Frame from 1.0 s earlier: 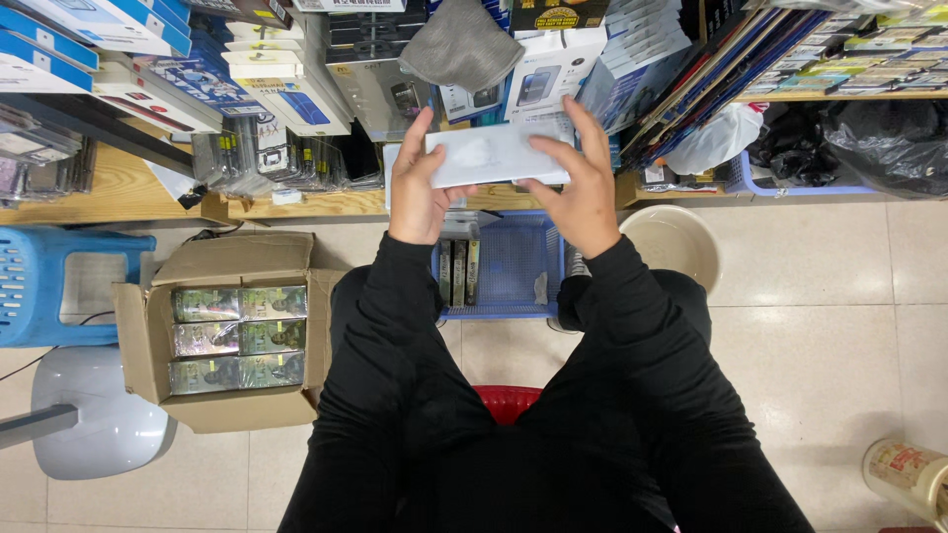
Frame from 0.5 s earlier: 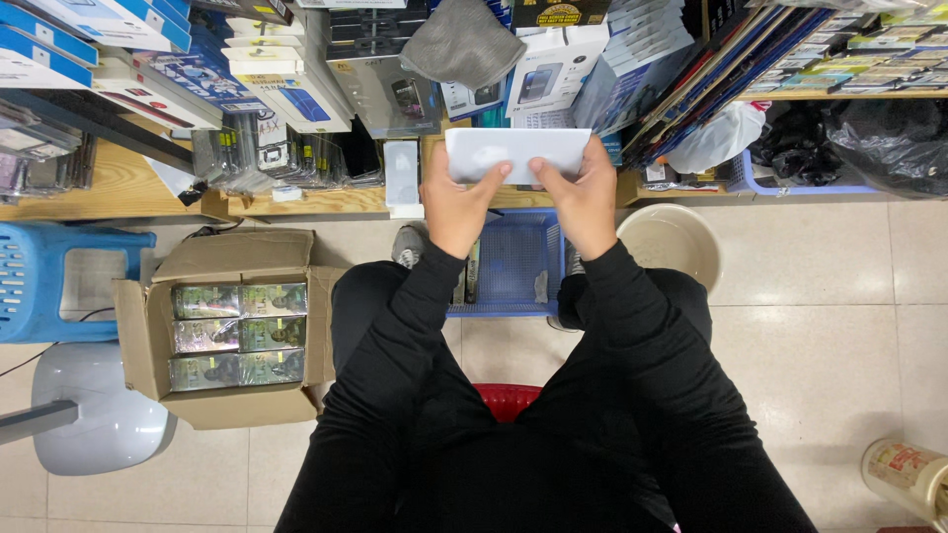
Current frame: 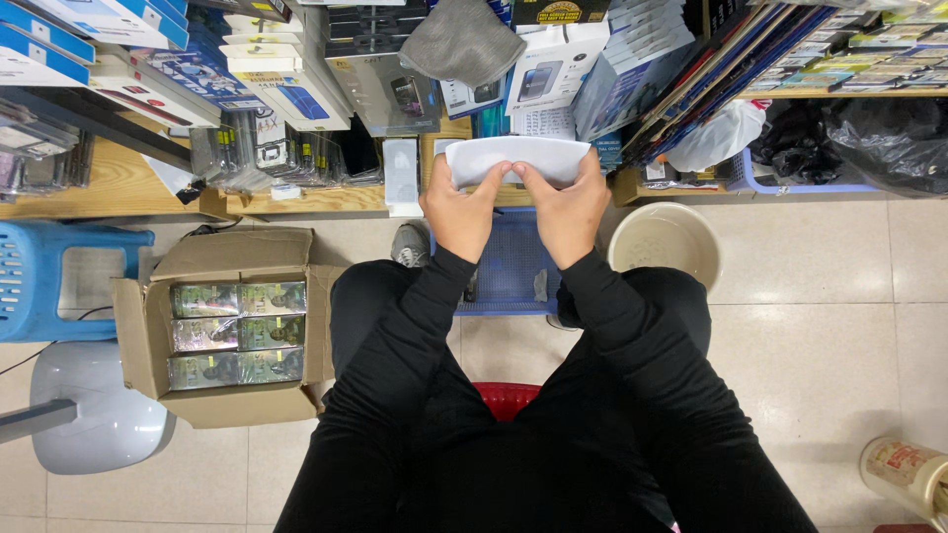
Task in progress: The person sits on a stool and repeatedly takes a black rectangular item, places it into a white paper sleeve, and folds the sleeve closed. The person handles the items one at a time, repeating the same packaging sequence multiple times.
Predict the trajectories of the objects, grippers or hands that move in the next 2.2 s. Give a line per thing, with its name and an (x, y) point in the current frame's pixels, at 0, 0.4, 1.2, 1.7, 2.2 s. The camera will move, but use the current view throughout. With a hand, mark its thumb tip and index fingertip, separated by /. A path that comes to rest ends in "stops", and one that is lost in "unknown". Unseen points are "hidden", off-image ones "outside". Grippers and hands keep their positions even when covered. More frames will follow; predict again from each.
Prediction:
white paper sleeve with item inside: (517, 160) (512, 149) (485, 138) (512, 157) (511, 162)
left hand: (506, 169)/(470, 168) (466, 145)/(473, 141) (462, 142)/(474, 127) (501, 176)/(507, 154) (508, 178)/(506, 171)
right hand: (513, 169)/(559, 167) (546, 157)/(549, 154) (526, 177)/(518, 160) (520, 177)/(526, 169) (522, 177)/(526, 186)

